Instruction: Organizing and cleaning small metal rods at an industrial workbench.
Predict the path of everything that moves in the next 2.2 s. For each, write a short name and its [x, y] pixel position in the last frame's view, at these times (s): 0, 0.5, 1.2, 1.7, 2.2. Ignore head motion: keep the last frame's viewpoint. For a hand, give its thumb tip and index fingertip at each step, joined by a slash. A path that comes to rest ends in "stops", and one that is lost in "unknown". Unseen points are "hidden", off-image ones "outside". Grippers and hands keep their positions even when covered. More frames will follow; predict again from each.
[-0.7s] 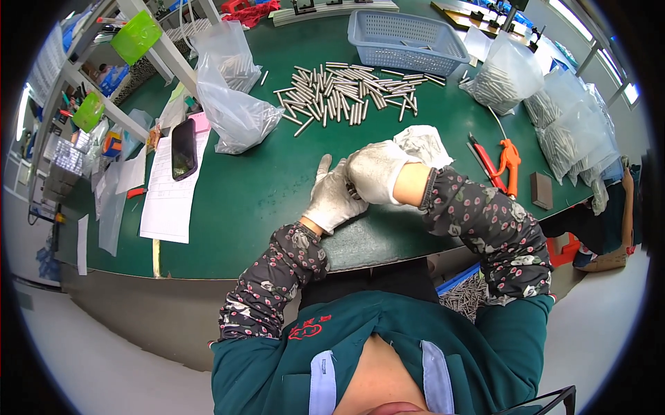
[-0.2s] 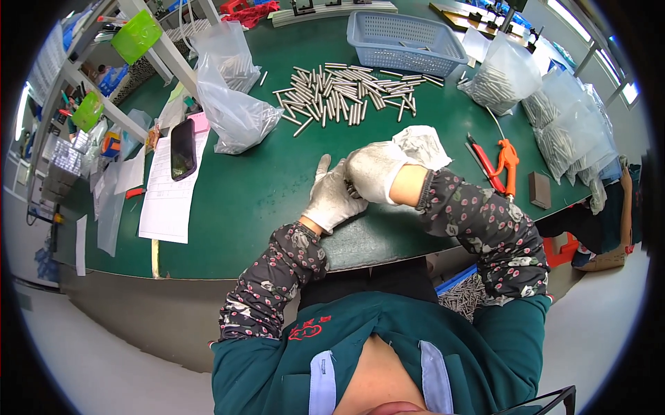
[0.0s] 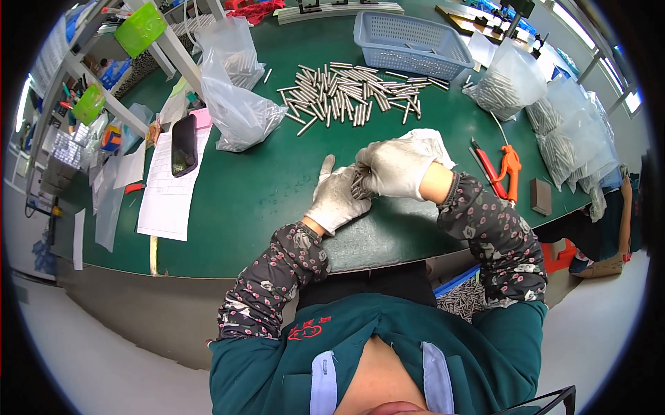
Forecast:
right hand: [371, 179]/[367, 172] [415, 46]/[419, 46] [424, 86]/[421, 77] [356, 190]/[362, 171] [356, 189]/[361, 169]

